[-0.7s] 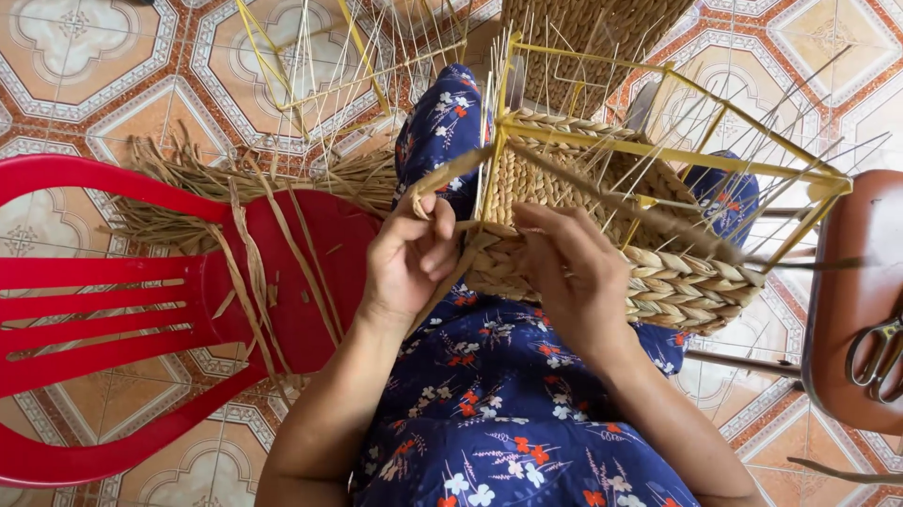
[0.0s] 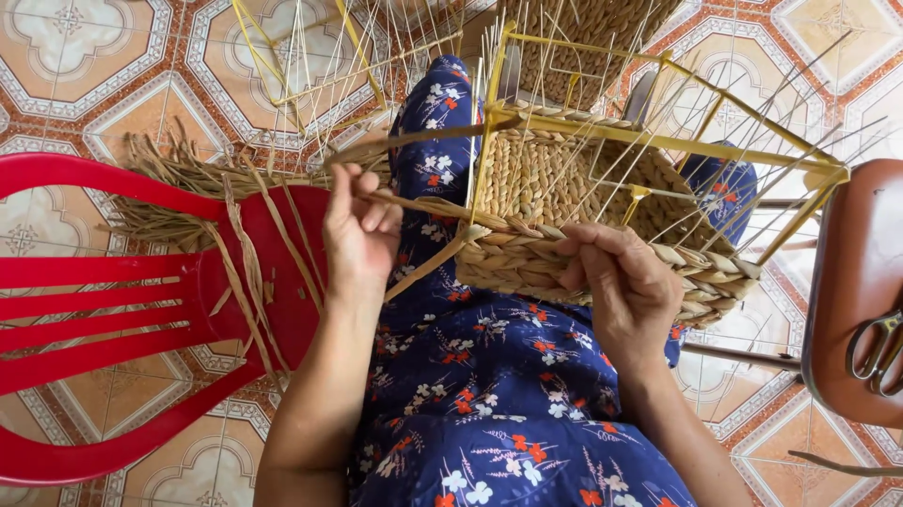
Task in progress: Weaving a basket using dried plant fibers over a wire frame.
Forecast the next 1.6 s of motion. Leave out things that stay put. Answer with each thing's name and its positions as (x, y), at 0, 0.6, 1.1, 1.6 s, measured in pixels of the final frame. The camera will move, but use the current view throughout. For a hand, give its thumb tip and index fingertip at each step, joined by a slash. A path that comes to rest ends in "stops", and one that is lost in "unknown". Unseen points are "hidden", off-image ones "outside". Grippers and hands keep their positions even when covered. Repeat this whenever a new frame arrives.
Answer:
partly woven basket on yellow wire frame: (621, 211) (616, 209) (625, 207) (691, 195)
dried plant fiber strand: (360, 155) (362, 200) (448, 202) (498, 164)
left hand: (337, 171)/(354, 177) (434, 256)/(419, 236) (468, 215)/(462, 199) (471, 157)/(492, 141)
right hand: (590, 244)/(575, 231) (497, 225)/(494, 177) (486, 225)/(491, 168) (623, 190)/(644, 157)

